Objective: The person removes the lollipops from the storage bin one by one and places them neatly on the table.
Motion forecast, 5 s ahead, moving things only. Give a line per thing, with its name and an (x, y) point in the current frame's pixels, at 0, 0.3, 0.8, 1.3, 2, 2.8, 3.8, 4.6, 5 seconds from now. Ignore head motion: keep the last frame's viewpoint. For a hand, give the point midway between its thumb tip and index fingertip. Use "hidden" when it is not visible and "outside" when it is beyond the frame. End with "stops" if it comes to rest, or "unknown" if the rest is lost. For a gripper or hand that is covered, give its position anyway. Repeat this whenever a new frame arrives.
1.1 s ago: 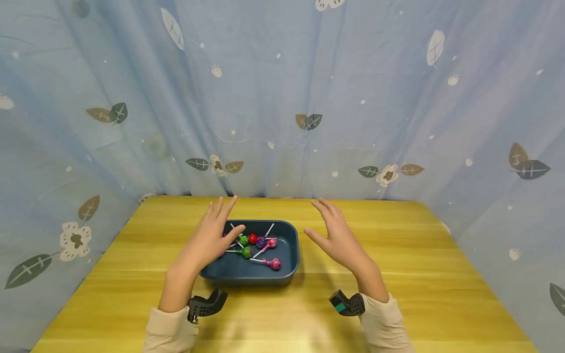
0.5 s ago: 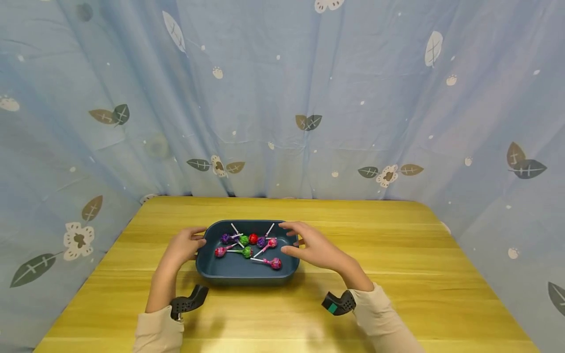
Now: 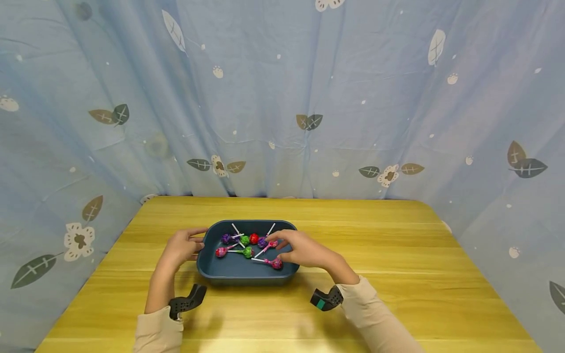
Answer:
pink lollipop: (275, 264) (275, 264) (271, 263) (271, 264) (270, 264) (283, 251) (311, 228) (320, 231) (322, 234)
right hand: (269, 250) (267, 256) (265, 261) (265, 262) (261, 263) (276, 249) (308, 228) (317, 229) (318, 232)

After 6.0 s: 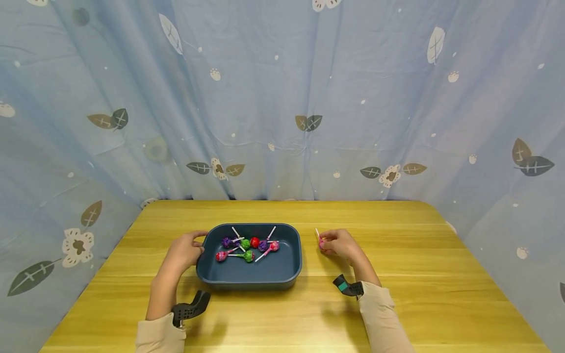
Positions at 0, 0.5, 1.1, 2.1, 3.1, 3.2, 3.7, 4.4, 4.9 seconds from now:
right hand: (318, 242) (318, 242) (318, 243) (321, 239) (288, 232) (281, 234) (256, 238) (244, 250) (239, 254)

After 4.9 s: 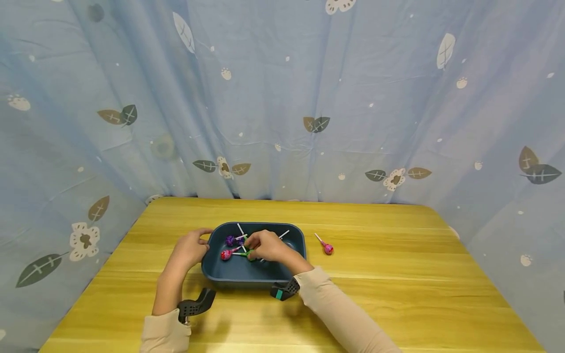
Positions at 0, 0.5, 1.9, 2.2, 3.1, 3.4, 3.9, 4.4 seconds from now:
green lollipop: (250, 255) (250, 256) (274, 248) (277, 249) (290, 244) (294, 241) (307, 233) (326, 232)
right hand: (243, 252) (244, 253) (271, 244) (273, 245) (288, 239) (292, 235) (307, 228) (326, 227)

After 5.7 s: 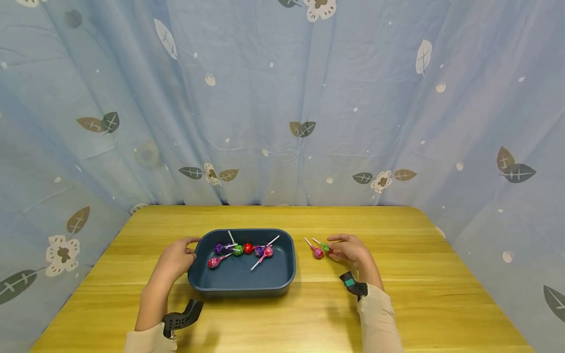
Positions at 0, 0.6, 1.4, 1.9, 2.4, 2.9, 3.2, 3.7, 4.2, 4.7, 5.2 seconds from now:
right hand: (327, 243) (325, 245) (324, 247) (325, 245) (329, 242) (325, 232) (313, 229) (293, 229) (263, 232) (246, 238) (240, 239)

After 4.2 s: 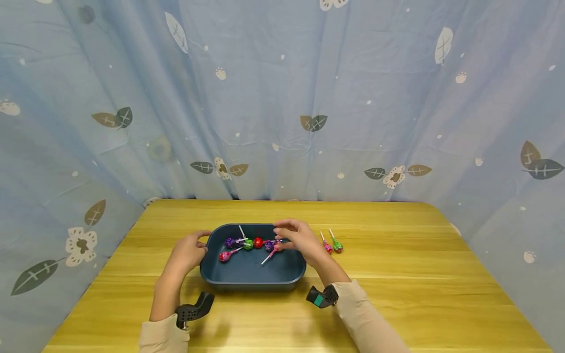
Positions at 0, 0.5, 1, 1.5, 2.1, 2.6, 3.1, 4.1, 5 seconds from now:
green lollipop: (248, 244) (248, 244) (248, 244) (248, 244) (244, 250) (245, 251) (244, 252) (253, 252) (266, 251)
right hand: (273, 228) (256, 233) (250, 234) (245, 237) (242, 244) (241, 245) (240, 251) (249, 248) (264, 245)

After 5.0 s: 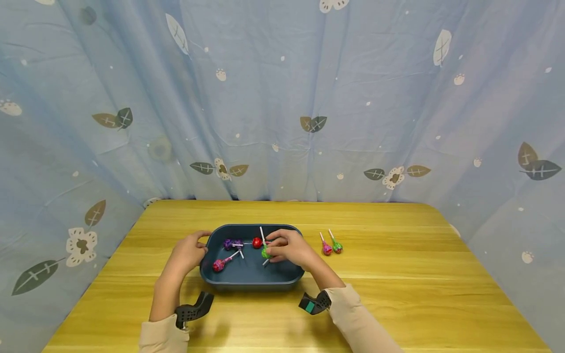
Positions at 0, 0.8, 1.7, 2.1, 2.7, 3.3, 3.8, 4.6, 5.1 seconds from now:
green lollipop: (266, 251) (284, 244) (305, 233) (312, 231) (329, 230) (341, 232) (345, 238) (345, 245) (345, 246)
right hand: (263, 245) (283, 236) (304, 228) (311, 227) (328, 225) (339, 228) (345, 233) (343, 240) (342, 240)

